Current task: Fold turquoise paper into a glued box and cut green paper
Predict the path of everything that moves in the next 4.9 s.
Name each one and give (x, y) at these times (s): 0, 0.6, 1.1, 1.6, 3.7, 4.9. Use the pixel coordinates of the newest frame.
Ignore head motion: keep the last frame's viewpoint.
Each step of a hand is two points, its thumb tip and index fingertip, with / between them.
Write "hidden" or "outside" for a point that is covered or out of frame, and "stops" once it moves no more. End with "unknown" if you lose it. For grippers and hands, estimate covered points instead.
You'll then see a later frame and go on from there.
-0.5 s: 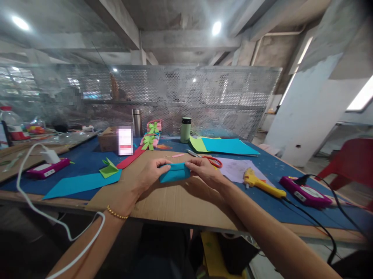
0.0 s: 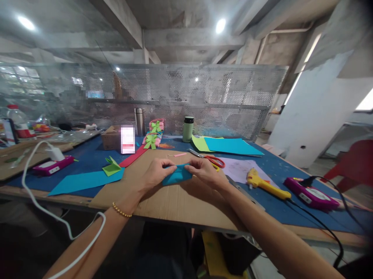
folded turquoise paper box: (177, 175) (179, 176) (180, 172) (181, 166) (178, 165) (178, 167)
left hand: (178, 167)/(178, 172) (179, 166)/(180, 171) (178, 164)/(172, 171) (176, 165)/(176, 160) (176, 161)/(177, 160) (172, 160)/(173, 156)
right hand: (184, 168)/(186, 171) (185, 164)/(193, 172) (186, 162)/(195, 171) (189, 157)/(191, 167) (186, 161)/(185, 162) unknown

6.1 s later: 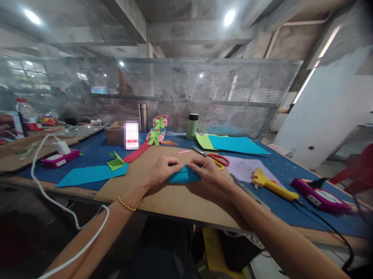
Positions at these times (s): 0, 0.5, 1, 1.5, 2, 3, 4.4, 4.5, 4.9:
left hand: (184, 166)/(182, 172) (183, 169)/(181, 175) (181, 166)/(179, 172) (180, 165)/(178, 168) (181, 167)/(176, 170) (187, 166)/(180, 171) (187, 166)/(177, 172) (187, 165)/(178, 171) (182, 162)/(175, 168)
right hand: (187, 164)/(190, 172) (185, 168)/(187, 175) (186, 166)/(190, 173) (189, 165)/(194, 173) (186, 166)/(192, 173) (189, 165)/(195, 172) (187, 165)/(196, 173) (188, 164)/(196, 172) (190, 161)/(198, 169)

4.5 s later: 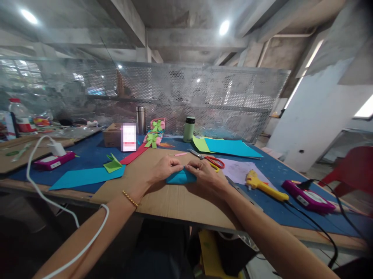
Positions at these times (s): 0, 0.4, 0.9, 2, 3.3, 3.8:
folded turquoise paper box: (181, 177) (182, 171) (184, 168) (184, 169) (184, 175) (180, 175)
left hand: (185, 167)/(176, 173) (180, 164)/(173, 169) (177, 162)/(171, 168) (182, 164)/(178, 168) (184, 168)/(177, 173) (184, 167)/(177, 172)

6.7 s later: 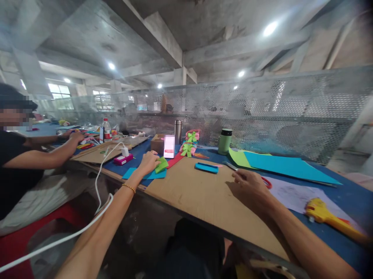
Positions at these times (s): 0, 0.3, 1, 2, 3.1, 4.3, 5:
folded green paper: (161, 164) (189, 157) (228, 169) (227, 171) (222, 160) (217, 155) (233, 168)
red and yellow scissors: (256, 177) (256, 177) (256, 177) (256, 177) (243, 175) (245, 164) (257, 164)
left hand: (158, 162)/(160, 163) (187, 159)/(187, 161) (224, 162)/(220, 168) (227, 173)/(223, 176) (222, 164)/(212, 167) (216, 159)/(211, 161) (225, 175)/(226, 176)
right hand: (233, 176)/(238, 182) (227, 172)/(230, 180) (230, 166)/(228, 163) (228, 163)/(233, 172) (246, 178)/(249, 179) (239, 171)/(239, 168) (246, 165)/(245, 157)

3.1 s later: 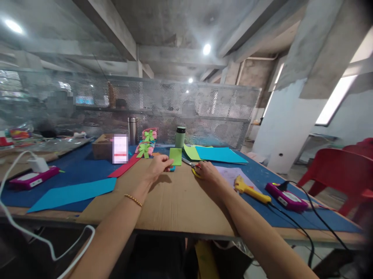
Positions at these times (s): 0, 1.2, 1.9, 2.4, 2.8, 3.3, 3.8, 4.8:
folded green paper: (175, 157) (172, 152) (184, 164) (187, 167) (188, 165) (190, 165) (189, 164) (182, 163)
red and yellow scissors: (194, 167) (195, 158) (204, 157) (203, 159) (201, 161) (202, 161) (200, 163) (196, 164)
left hand: (176, 160)/(168, 164) (171, 155)/(167, 158) (180, 170)/(180, 171) (183, 172)/(184, 174) (184, 168)/(186, 169) (183, 170)/(186, 165) (184, 165)/(183, 169) (179, 166)/(177, 167)
right hand: (197, 168)/(199, 168) (191, 164)/(191, 161) (195, 159)/(195, 151) (194, 161)/(194, 153) (196, 165)/(193, 154) (194, 162)/(195, 156) (194, 163)/(196, 161) (188, 168)/(190, 163)

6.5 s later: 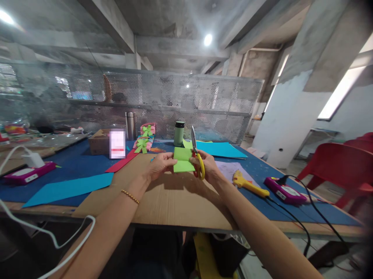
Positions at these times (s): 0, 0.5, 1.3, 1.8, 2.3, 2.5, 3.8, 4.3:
folded green paper: (183, 160) (182, 159) (156, 141) (158, 141) (159, 142) (160, 142) (165, 144) (166, 143)
red and yellow scissors: (196, 156) (196, 156) (188, 165) (187, 165) (188, 165) (188, 166) (188, 162) (189, 162)
left hand: (181, 161)/(181, 160) (181, 160)/(175, 166) (154, 142)/(153, 149) (156, 142)/(155, 149) (156, 143)/(154, 147) (157, 142)/(155, 146) (164, 144)/(159, 149) (165, 145)/(159, 150)
right hand: (189, 158)/(191, 152) (188, 158)/(190, 152) (184, 160)/(178, 170) (185, 159)/(178, 168) (185, 159)/(179, 169) (184, 159)/(178, 169) (185, 155)/(177, 163) (186, 155)/(177, 163)

